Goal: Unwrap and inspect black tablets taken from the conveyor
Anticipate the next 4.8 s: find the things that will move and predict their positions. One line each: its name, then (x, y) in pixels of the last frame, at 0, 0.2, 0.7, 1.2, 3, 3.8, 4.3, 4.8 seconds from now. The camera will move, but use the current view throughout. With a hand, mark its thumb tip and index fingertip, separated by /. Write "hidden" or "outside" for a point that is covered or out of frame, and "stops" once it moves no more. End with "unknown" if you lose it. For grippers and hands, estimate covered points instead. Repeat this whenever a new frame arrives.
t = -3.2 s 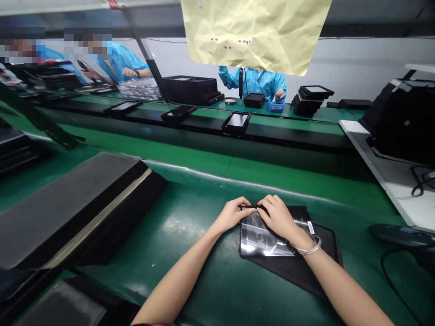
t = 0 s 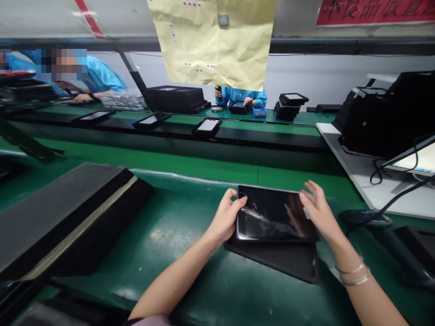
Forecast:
black tablet: (275, 215) (300, 215) (291, 230) (294, 240) (296, 255) (288, 243) (284, 235) (283, 235)
left hand: (251, 196)/(240, 199) (266, 191)/(264, 197) (271, 214)/(268, 217) (275, 226)/(268, 224) (237, 258)/(245, 267) unknown
right hand: (302, 194)/(303, 181) (322, 205)/(317, 194) (306, 216)/(301, 206) (308, 214)/(301, 204) (372, 254)/(390, 221) unknown

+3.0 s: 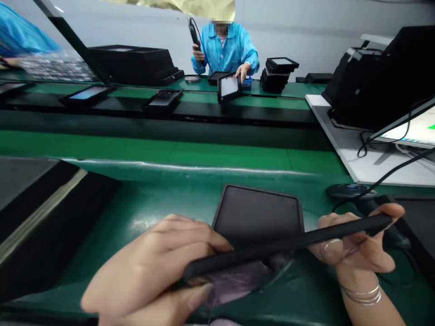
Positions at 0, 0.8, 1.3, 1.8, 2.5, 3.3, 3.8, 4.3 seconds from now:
black tablet: (285, 252) (277, 243) (271, 237) (270, 238) (265, 233) (267, 227) (267, 224) (263, 220)

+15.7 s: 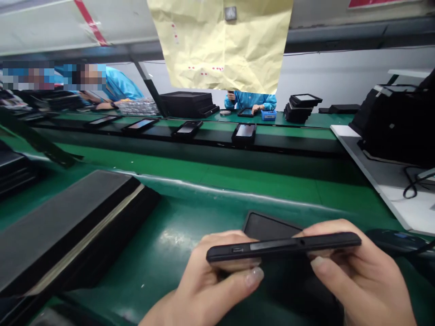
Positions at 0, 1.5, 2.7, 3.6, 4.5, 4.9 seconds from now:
black tablet: (284, 254) (278, 250) (300, 206) (274, 236) (269, 222) (262, 221)
left hand: (261, 267)/(268, 253) (248, 253)/(282, 244) (228, 221)/(242, 216) (249, 247)/(249, 244) (236, 237)/(252, 236) (236, 232)/(232, 228)
right hand: (305, 251)/(302, 242) (315, 277)/(290, 274) (362, 209)/(382, 214) (290, 238)/(276, 240) (288, 223)/(309, 204) (296, 224)/(299, 226)

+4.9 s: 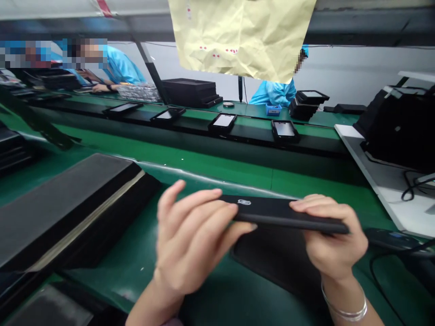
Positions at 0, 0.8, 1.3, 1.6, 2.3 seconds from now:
black tablet: (268, 212) (280, 213) (277, 217) (279, 215) (282, 244)
left hand: (242, 221)/(239, 217) (239, 250)/(219, 232) (244, 265)/(224, 248) (237, 190)/(227, 192) (270, 206)/(264, 210)
right hand: (300, 218)/(306, 218) (310, 209)/(333, 200) (308, 207)/(323, 198) (319, 204)/(332, 186) unknown

